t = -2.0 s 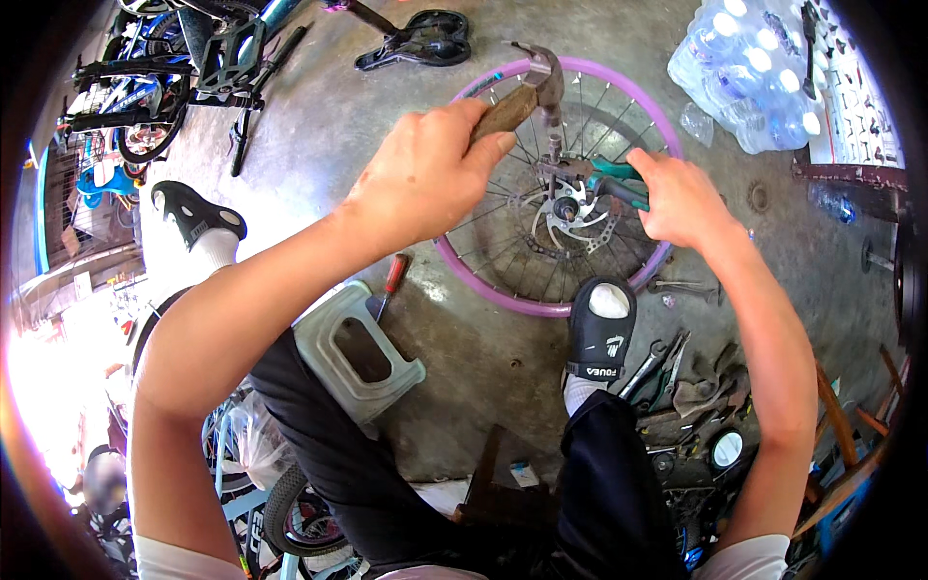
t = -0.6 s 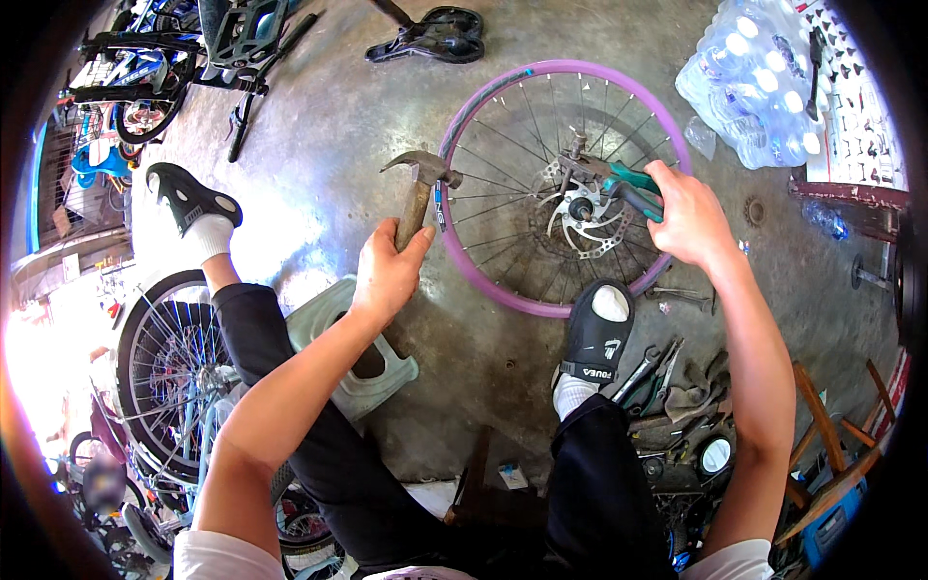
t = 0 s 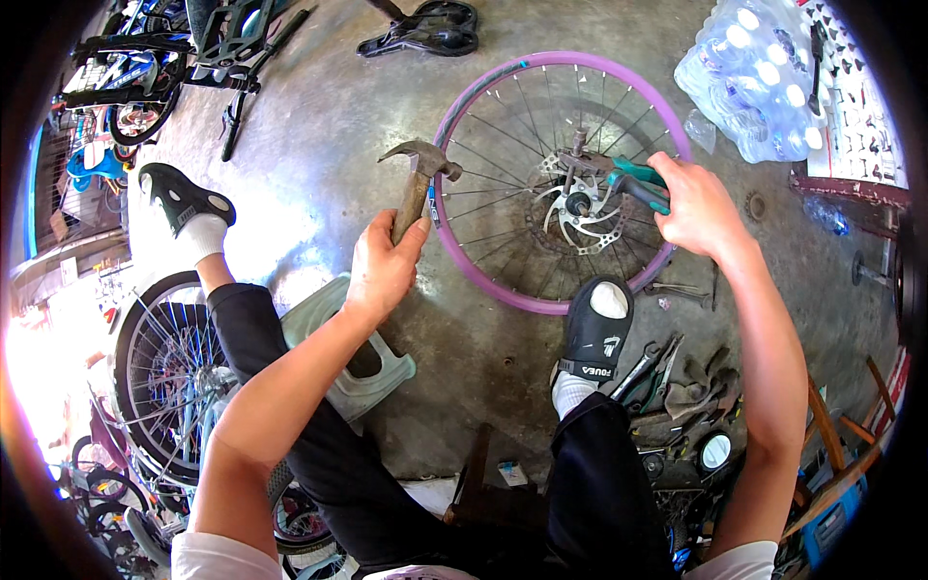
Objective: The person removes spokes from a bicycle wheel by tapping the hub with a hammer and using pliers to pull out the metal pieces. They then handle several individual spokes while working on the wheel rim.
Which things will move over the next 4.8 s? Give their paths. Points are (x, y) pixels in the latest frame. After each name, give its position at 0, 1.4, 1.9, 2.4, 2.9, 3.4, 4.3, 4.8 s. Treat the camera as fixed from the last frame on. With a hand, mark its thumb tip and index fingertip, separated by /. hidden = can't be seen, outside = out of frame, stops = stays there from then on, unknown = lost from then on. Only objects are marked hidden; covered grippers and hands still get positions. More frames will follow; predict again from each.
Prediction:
claw hammer with wooden handle: (415, 191) (443, 115) (481, 120) (547, 83) (568, 105) (524, 126) (418, 281) (438, 266)
green-handled pliers: (624, 175) (615, 174) (619, 182) (624, 182) (619, 186) (612, 200) (674, 167) (690, 137)
metal punch rod: (574, 154) (563, 149) (571, 160) (573, 158) (570, 161) (559, 184) (645, 113) (673, 78)
left hand: (426, 223)/(415, 237) (429, 152)/(429, 170) (473, 158)/(453, 184) (532, 118)/(497, 121) (554, 128)/(515, 124) (510, 135)/(469, 140) (456, 293)/(440, 282) (470, 275)/(459, 279)
right hand: (667, 210)/(659, 171) (652, 215)/(651, 177) (657, 220)/(658, 187) (658, 220)/(660, 185) (654, 226)/(653, 184) (649, 233)/(649, 198) (667, 198)/(677, 161) (670, 161)/(685, 148)

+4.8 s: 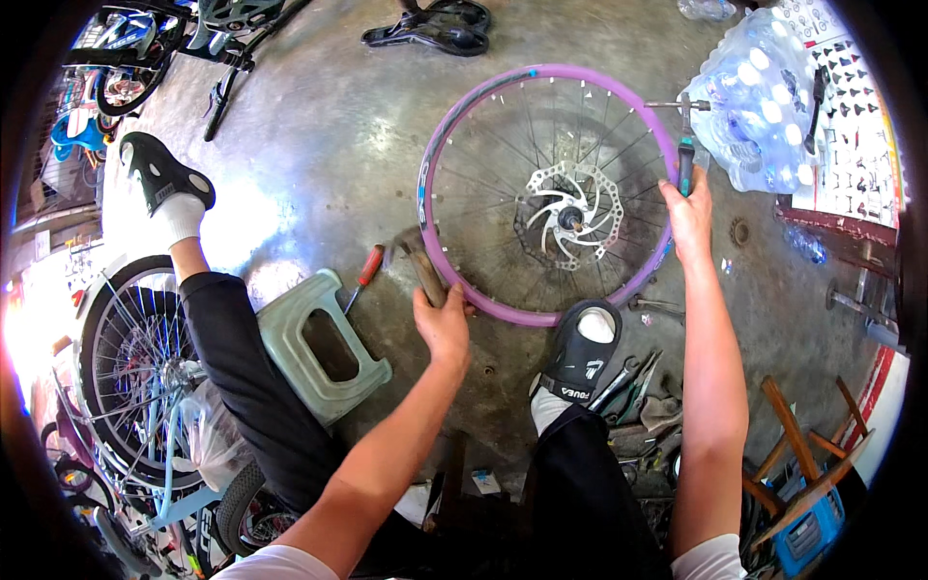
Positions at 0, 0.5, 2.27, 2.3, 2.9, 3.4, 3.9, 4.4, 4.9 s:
claw hammer with wooden handle: (423, 270) (402, 85) (463, 203) (465, 200) (498, 157) (565, 103) (553, 110) (542, 116) (535, 111)
green-handled pliers: (686, 162) (704, 315) (619, 192) (619, 192) (622, 183) (616, 180) (624, 178) (618, 172) (615, 172)
metal punch rod: (677, 104) (732, 275) (566, 174) (566, 174) (566, 168) stops
left hand: (456, 281)/(445, 285) (432, 123)/(412, 127) (472, 250)/(452, 247) (473, 249)/(452, 245) (489, 201)/(468, 201) (537, 141)/(512, 127) (525, 149)/(499, 133) (520, 149)/(494, 140) (515, 137)/(487, 139)
right hand: (665, 183)/(679, 172) (680, 314)/(690, 303) (654, 232)/(647, 190) (655, 232)/(647, 190) (662, 218)/(650, 181) (654, 210)/(642, 175) (662, 208)/(649, 174) (665, 199)/(651, 172) (666, 197)/(651, 168)

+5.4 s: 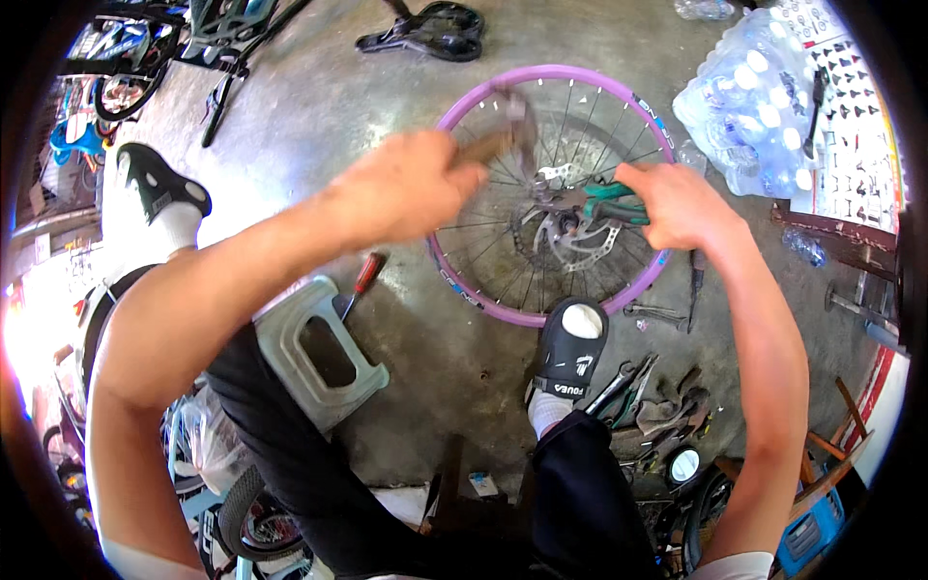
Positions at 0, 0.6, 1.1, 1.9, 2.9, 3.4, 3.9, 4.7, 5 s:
claw hammer with wooden handle: (490, 145) (403, 282) (383, 305) (381, 310) (392, 303) (468, 326) stops
green-handled pliers: (600, 202) (665, 218) (649, 340) (617, 379) (623, 400) stops
metal punch rod: (544, 200) (656, 152) (674, 283) (637, 339) hidden hidden hidden hidden hidden
left hand: (470, 140)/(442, 137) (411, 304)/(399, 317) (375, 314)/(382, 301) (379, 316)/(387, 303) (385, 314)/(385, 302) (480, 213)/(469, 201) (524, 219)/(517, 229) (528, 240)/(527, 247) (528, 202)/(510, 200)
right hand: (661, 221)/(639, 189) (664, 247)/(669, 207) (632, 349)/(644, 328) (601, 382)/(605, 378) (617, 280)/(605, 288) (623, 251)/(611, 260) (618, 220)/(615, 222) (614, 196)/(618, 201) (622, 223)/(622, 228)

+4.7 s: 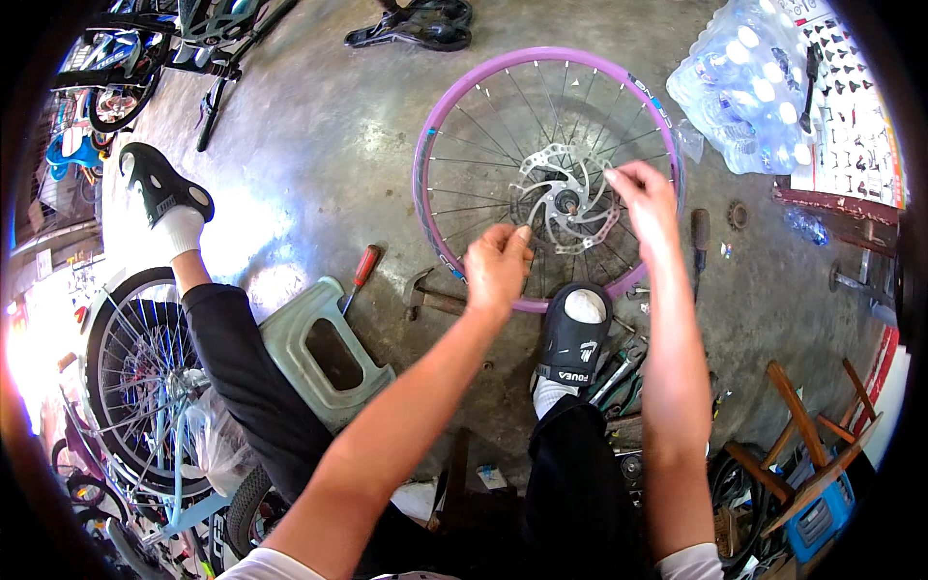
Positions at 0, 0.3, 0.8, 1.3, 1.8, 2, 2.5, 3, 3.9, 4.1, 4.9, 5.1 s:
left hand: (524, 225)/(523, 233) (521, 186)/(504, 186) (519, 172)/(510, 174) (555, 260)/(556, 263) (522, 215)/(511, 223) (583, 258)/(582, 265) (509, 187)/(498, 192) (538, 239)/(535, 251) (514, 194)/(497, 194) (518, 172)/(501, 177) (509, 190)/(497, 199) (550, 244)/(554, 258)
right hand: (609, 177)/(613, 182) (618, 204)/(619, 209) (607, 220)/(599, 229) (597, 140)/(603, 133) (603, 186)/(604, 190) (545, 146)/(547, 124) (605, 218)/(601, 222) (615, 170)/(621, 168) (616, 225)/(611, 229) (597, 233)/(589, 240) (599, 226)/(590, 234) (602, 168)/(608, 172)

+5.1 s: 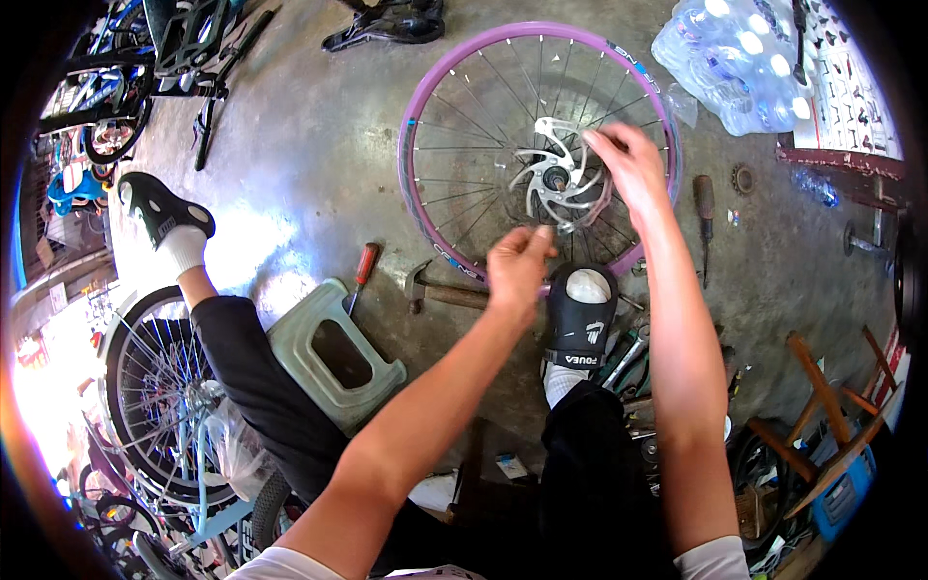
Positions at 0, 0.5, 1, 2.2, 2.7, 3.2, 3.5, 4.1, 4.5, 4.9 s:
purple bicycle wheel with disc rotor: (541, 161) (532, 160) (532, 156) (529, 182) (529, 182) (529, 182) (529, 182) (527, 164) (533, 142) (529, 209)
left hand: (544, 225)/(549, 239) (492, 157)/(481, 161) (546, 226)/(539, 234) (444, 412)/(446, 396) (461, 441)/(464, 426) (443, 431)/(446, 417) (430, 434)/(432, 419) (451, 434)/(452, 412) (435, 426)/(437, 406) (447, 408)/(447, 389)
right hand: (587, 141)/(595, 145) (597, 210)/(591, 216) (593, 138)/(603, 134) (746, 437)/(769, 410) (804, 458)/(821, 439) (764, 389)/(783, 353) (728, 283)/(738, 240) (637, 175)/(671, 149) (609, 184)/(606, 192) (547, 120)/(607, 113)

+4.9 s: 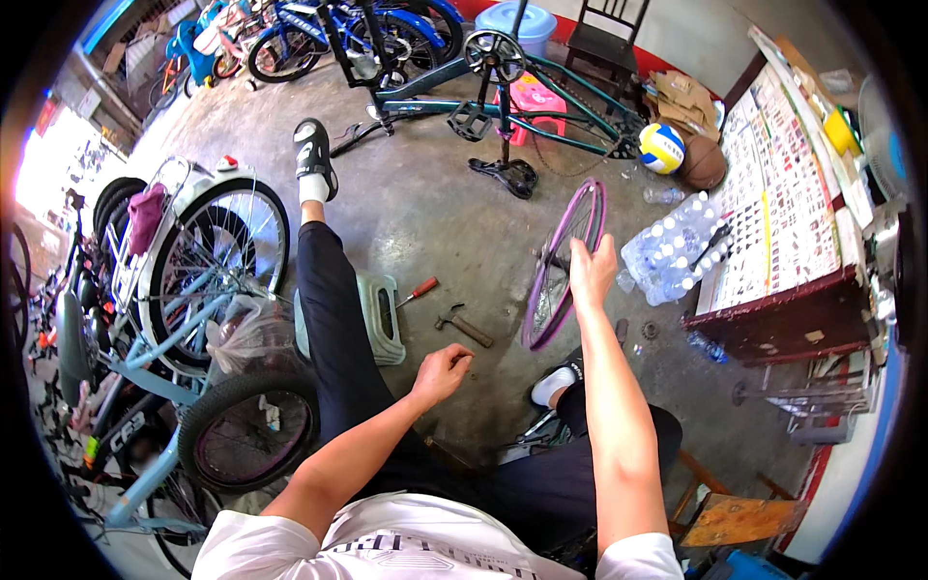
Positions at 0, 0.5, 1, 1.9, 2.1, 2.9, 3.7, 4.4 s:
purple bicycle wheel with disc rotor: (563, 264) (559, 318) (547, 325) (547, 325) (548, 324) (548, 323) (560, 320) (557, 318)
left hand: (468, 356)/(468, 351) (508, 317)/(507, 310) (511, 325)/(507, 321) (528, 307)/(522, 307) (523, 331)/(516, 329) (504, 347)/(496, 347) (517, 347)/(512, 339) (552, 281)/(534, 288)
right hand: (579, 242)/(593, 248) (589, 290)/(599, 303) (566, 303)/(573, 314) (572, 309)/(571, 313) (573, 310)/(572, 313) (579, 299)/(581, 299) (598, 301)/(593, 304) (597, 294)/(591, 301)

